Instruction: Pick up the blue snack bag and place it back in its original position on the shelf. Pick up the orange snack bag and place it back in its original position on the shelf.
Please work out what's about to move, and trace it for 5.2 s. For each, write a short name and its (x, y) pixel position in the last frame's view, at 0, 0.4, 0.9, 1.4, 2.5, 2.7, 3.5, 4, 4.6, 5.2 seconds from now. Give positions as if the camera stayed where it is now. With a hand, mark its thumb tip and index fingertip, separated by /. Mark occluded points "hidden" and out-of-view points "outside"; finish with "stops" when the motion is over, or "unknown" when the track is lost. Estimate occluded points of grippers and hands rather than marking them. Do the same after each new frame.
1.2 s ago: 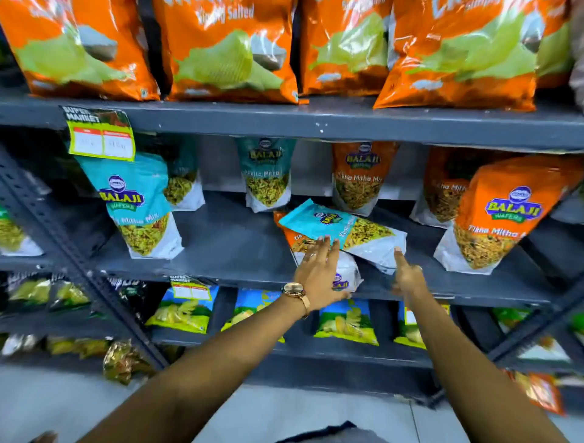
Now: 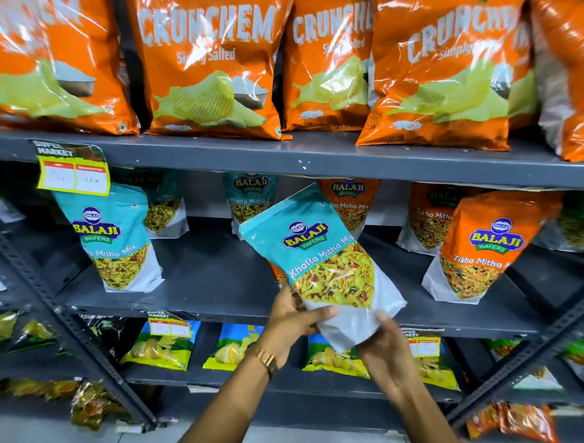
blue Balaji Khatta Mitha Mix snack bag: (324, 265) (341, 282) (307, 281) (232, 240) (235, 236) stops
orange Balaji Tikha Mitha Mix snack bag: (280, 274) (280, 274) (280, 274) (280, 274) (296, 269) (307, 285) (351, 274) (367, 231) (363, 235) (363, 235)
left hand: (335, 319)/(322, 289) (296, 320)/(289, 276) (279, 356)/(272, 309) (230, 288)/(220, 259) (300, 286)/(292, 295) (307, 320)/(301, 315) (332, 329)/(326, 294) (340, 272)/(332, 240) (342, 295)/(331, 259) (343, 294)/(325, 269)
right hand: (375, 308)/(352, 297) (342, 359)/(337, 323) (305, 350)/(314, 308) (247, 279)/(262, 252) (316, 286)/(329, 291) (325, 312)/(342, 312) (361, 321)/(369, 303) (379, 273)/(378, 251) (365, 292)/(373, 272) (361, 297)/(375, 280)

